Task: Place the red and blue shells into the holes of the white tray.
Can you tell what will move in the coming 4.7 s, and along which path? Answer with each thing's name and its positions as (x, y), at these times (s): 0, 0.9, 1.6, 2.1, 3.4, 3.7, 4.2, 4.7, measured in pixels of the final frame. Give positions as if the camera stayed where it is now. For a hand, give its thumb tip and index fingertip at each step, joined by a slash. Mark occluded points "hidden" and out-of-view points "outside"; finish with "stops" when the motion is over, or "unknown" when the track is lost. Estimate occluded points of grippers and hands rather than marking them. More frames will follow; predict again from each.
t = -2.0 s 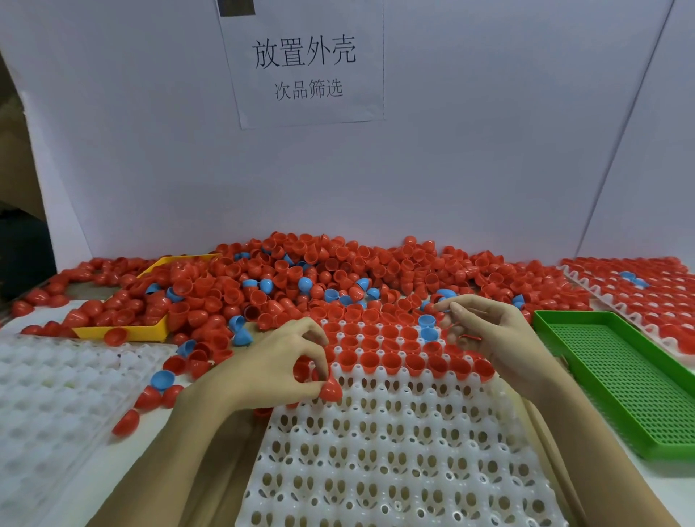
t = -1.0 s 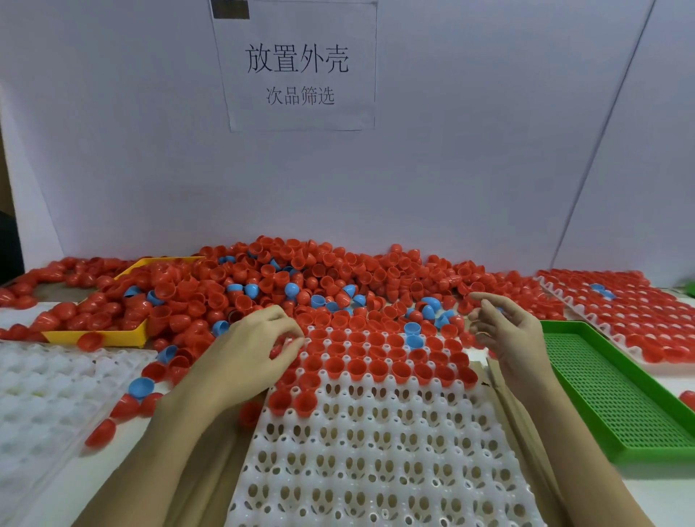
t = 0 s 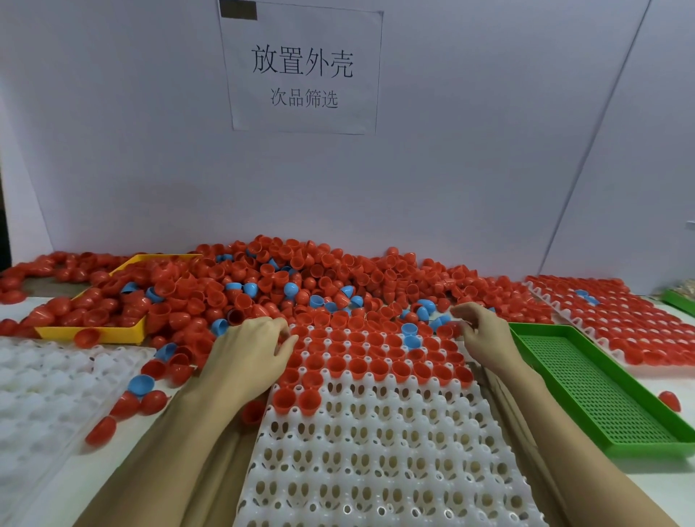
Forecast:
pair of red shells: hidden (395, 289) (378, 330) (339, 340) (317, 358) (335, 393) stops
left hand: (297, 328)/(290, 329) (298, 317)/(296, 320) (376, 346)/(371, 314) (340, 341)/(345, 328) (321, 366)/(337, 346) (338, 387)/(363, 370) (341, 388)/(354, 369) (342, 359)/(353, 344)
right hand: (461, 321)/(453, 311) (396, 287)/(384, 285) (389, 333)/(377, 335) (433, 313)/(428, 297) (441, 316)/(427, 310) (442, 316)/(428, 311) (462, 298)/(447, 288) (381, 297)/(372, 301)

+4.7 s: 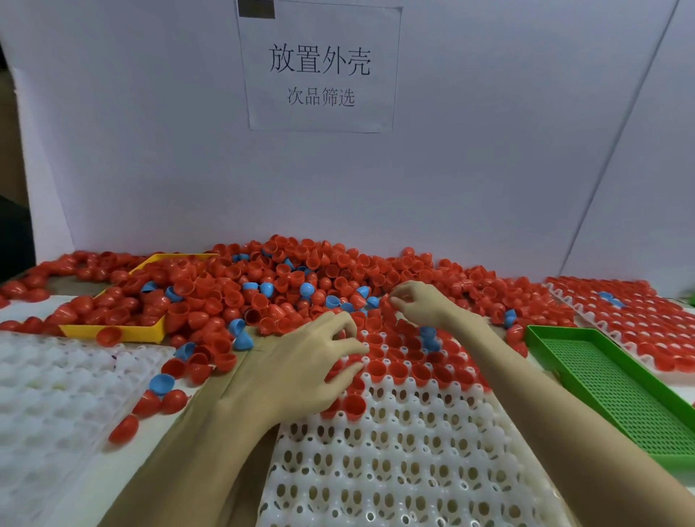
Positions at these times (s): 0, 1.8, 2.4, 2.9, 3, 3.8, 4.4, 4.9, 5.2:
pair of blue shells: hidden (416, 378) (382, 405) (375, 403) stops
pair of red shells: hidden hidden hidden hidden hidden hidden (389, 321) (392, 345) (407, 351)
left hand: (362, 361)/(372, 347) (408, 365)/(413, 348) (381, 395)/(393, 392) (383, 393)/(392, 390) (385, 391)/(392, 391) (352, 291)/(343, 294) (394, 337)/(399, 306) (386, 353)/(392, 322) (404, 361)/(408, 335)
right hand: (397, 298)/(388, 302) (399, 344)/(403, 343) (452, 311)/(440, 324) (454, 313)/(442, 323) (455, 313)/(443, 324) (461, 308)/(447, 317) (439, 317)/(428, 315) (410, 357)/(407, 355) (417, 347)/(410, 345)

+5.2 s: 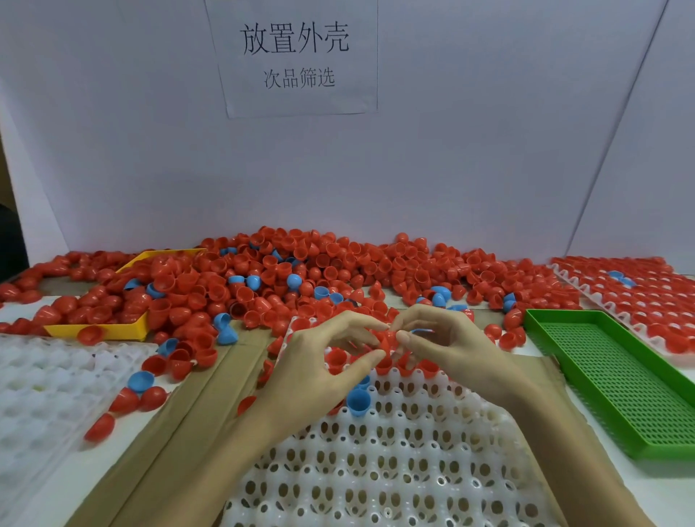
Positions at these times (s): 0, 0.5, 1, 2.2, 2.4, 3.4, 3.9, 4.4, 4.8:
pair of red shells: (384, 341) (384, 383) (386, 394) stops
pair of blue shells: hidden hidden hidden (412, 321) (407, 334) (414, 399) (410, 394) stops
left hand: (380, 352)/(384, 325) (394, 391)/(388, 386) (394, 381)/(392, 383) (399, 325)/(414, 315) (401, 338)/(405, 321) (398, 412)/(416, 414) (367, 332)/(375, 326) (361, 294)/(356, 309) (339, 272)/(345, 281)
right hand: (398, 337)/(390, 335) (416, 323)/(403, 318) (432, 313)/(418, 314) (423, 313)/(411, 294) (415, 313)/(393, 307) (456, 288)/(436, 289) (453, 293)/(433, 294) (454, 292)/(433, 299) (456, 291)/(433, 300)

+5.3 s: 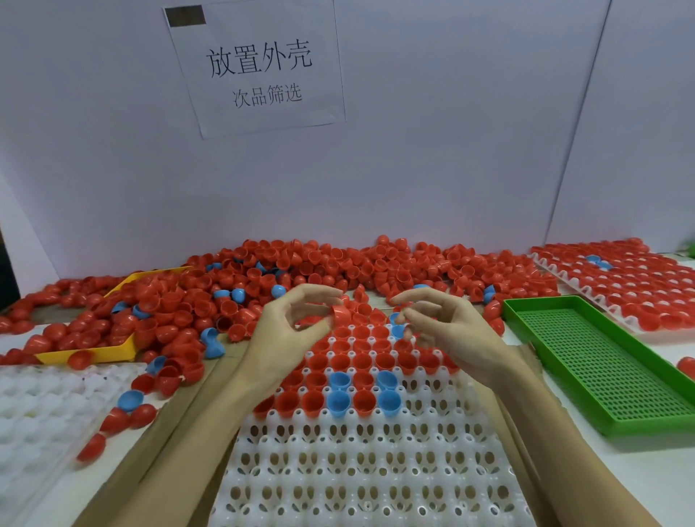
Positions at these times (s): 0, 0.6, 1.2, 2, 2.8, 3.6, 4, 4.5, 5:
red shell: (340, 314) (353, 336) hidden hidden hidden hidden hidden hidden hidden
pair of red shells: hidden hidden hidden hidden (296, 276) (355, 336) (364, 325) (354, 344) (362, 358)
left hand: (341, 318)/(340, 292) (346, 344)/(345, 306) (283, 318)/(281, 314) (311, 292)/(314, 286) (304, 291)/(302, 277) (353, 355)/(357, 327) (308, 330)/(311, 315) (346, 352)/(346, 335) (350, 352)/(335, 287)
right hand: (404, 310)/(393, 302) (361, 342)/(354, 320) (386, 314)/(372, 317) (402, 304)/(388, 310) (405, 305)/(391, 309) (361, 338)/(355, 319) (377, 326)/(364, 312) (369, 333)/(364, 330) (367, 349)/(354, 340)

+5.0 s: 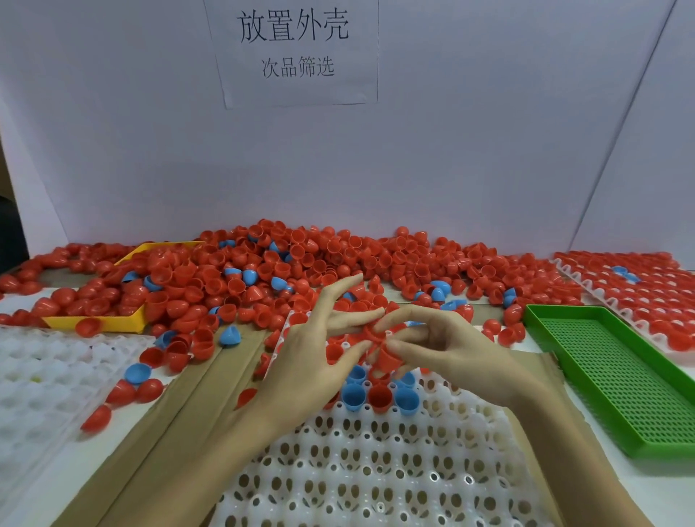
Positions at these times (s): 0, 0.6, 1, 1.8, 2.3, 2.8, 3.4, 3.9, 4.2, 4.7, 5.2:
pair of red shells: (386, 353) (433, 393) stops
pair of red shells: hidden hidden hidden hidden (352, 280) (401, 341) (402, 362) (462, 388) (461, 395) (459, 386) (459, 386)
left hand: (372, 346)/(363, 276) (389, 387)/(389, 358) (380, 367)/(380, 350) (309, 260)/(299, 248) (357, 293)/(356, 270) (379, 349)/(384, 339) (386, 349)/(384, 326) (450, 509)/(460, 469) (449, 510)/(455, 473) (440, 434)/(440, 426) (348, 256)/(347, 252)
right hand: (390, 344)/(376, 333) (424, 390)/(423, 380) (424, 328)/(424, 344) (421, 309)/(409, 340) (423, 306)/(411, 333) (417, 321)/(401, 324) (404, 364)/(392, 351) (457, 386)/(459, 381) (456, 391)/(452, 378) (445, 386)/(452, 382) (433, 338)/(450, 360)

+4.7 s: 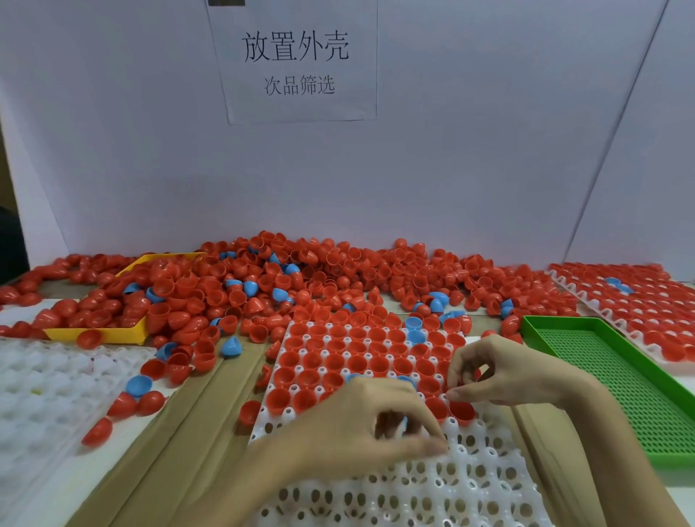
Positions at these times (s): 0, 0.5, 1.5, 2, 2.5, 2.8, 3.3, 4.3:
small bunch of red shells: hidden hidden (374, 317) (383, 327) (409, 321) (431, 320) (434, 322) (472, 385)
left hand: (441, 443)/(441, 436) (347, 267)/(346, 263) (371, 340)/(371, 317) unknown
right hand: (444, 396)/(451, 392) (432, 348)/(449, 371) (431, 320)/(427, 332) (401, 346)/(394, 301) (421, 320)/(407, 304) (427, 316)/(422, 303) (440, 326)/(429, 318) (457, 363)/(463, 370)

